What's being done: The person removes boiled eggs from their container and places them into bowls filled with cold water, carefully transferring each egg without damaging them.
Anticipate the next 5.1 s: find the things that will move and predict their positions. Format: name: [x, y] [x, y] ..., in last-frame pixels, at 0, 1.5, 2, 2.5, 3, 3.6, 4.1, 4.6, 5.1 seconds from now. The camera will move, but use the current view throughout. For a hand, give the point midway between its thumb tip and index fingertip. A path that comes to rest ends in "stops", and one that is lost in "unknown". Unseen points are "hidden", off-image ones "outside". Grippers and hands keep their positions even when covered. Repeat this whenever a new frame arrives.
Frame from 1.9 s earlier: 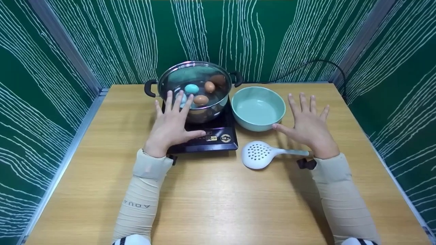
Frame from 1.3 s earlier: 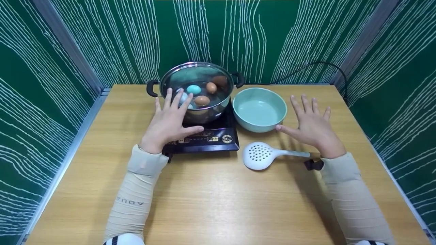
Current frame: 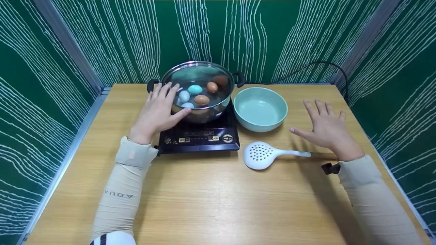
left hand: [193, 96] [178, 86] [174, 83] [168, 81] [163, 82] [159, 81] stops
right hand: [305, 113] [317, 128] [321, 134] [322, 147] [323, 156] [325, 156] [325, 154] [325, 147] [328, 142]

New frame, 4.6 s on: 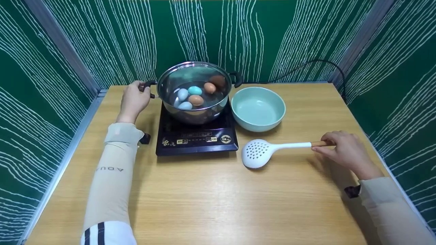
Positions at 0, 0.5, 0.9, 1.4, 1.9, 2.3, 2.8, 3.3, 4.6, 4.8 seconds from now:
white slotted spoon with wooden handle: [279, 146] [279, 144] [278, 140] [281, 126] [280, 116] [280, 101] [278, 88] [271, 82] [238, 73] [238, 73]
right hand: [324, 145] [327, 140] [327, 138] [331, 131] [331, 126] [329, 119] [327, 109] [318, 103] [287, 86] [285, 84]

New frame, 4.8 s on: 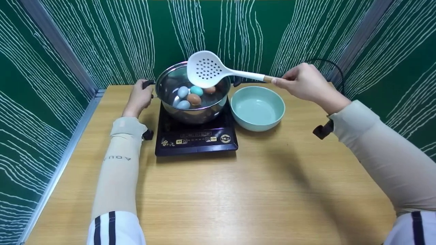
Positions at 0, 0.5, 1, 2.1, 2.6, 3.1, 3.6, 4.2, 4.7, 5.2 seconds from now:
white slotted spoon with wooden handle: [235, 72] [234, 69] [231, 72] [222, 84] [216, 91] [213, 97] [212, 93] [221, 85] [229, 78] [238, 75]
brown egg: [193, 99] [193, 99] [193, 99] [193, 99] [189, 104] [188, 105] [183, 97] [193, 84] [201, 74] [212, 71]
right hand: [283, 84] [278, 79] [274, 76] [261, 83] [253, 85] [248, 88] [250, 89] [261, 84] [272, 78] [282, 76]

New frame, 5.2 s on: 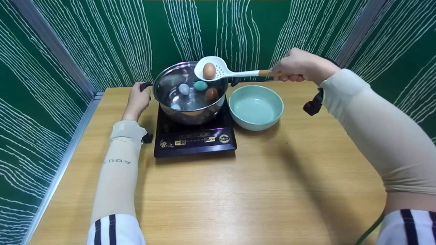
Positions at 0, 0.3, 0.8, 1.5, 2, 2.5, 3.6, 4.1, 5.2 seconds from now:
white slotted spoon with wooden handle: [236, 74] [240, 73] [247, 72] [263, 71] [273, 73] [280, 79] [282, 98] [276, 108] [275, 102]
brown egg: [209, 71] [213, 70] [220, 68] [235, 66] [246, 67] [254, 72] [257, 92] [249, 105] [240, 114]
right hand: [280, 73] [285, 73] [292, 72] [310, 72] [320, 76] [325, 83] [324, 103] [318, 112] [316, 107]

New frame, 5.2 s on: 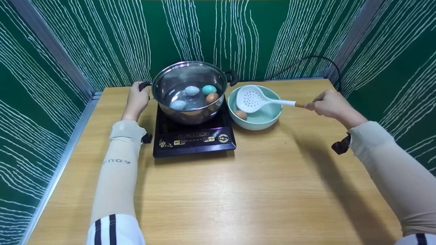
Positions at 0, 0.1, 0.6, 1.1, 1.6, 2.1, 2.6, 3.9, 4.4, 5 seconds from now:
white slotted spoon with wooden handle: [274, 101] [275, 99] [283, 84] [284, 71] [277, 59] [263, 55] [244, 58] [220, 76] [214, 82] [206, 94]
right hand: [315, 106] [317, 104] [326, 93] [327, 80] [325, 66] [310, 60] [289, 62] [260, 78] [253, 81] [240, 88]

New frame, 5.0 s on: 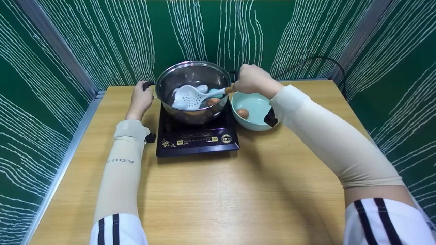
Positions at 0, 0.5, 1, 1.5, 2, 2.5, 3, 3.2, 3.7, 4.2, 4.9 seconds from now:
white slotted spoon with wooden handle: [209, 95] [205, 99] [205, 99] [211, 92] [221, 85] [229, 82] [238, 79] [241, 78] [250, 77] [263, 74] [280, 74]
pale blue egg: [180, 105] [176, 106] [171, 103] [178, 91] [187, 82] [196, 80] [204, 75] [207, 74] [220, 74] [230, 69] [250, 69]
right hand: [244, 89] [243, 93] [244, 94] [251, 89] [262, 84] [274, 82] [282, 80] [285, 80] [295, 79] [310, 77] [328, 80]

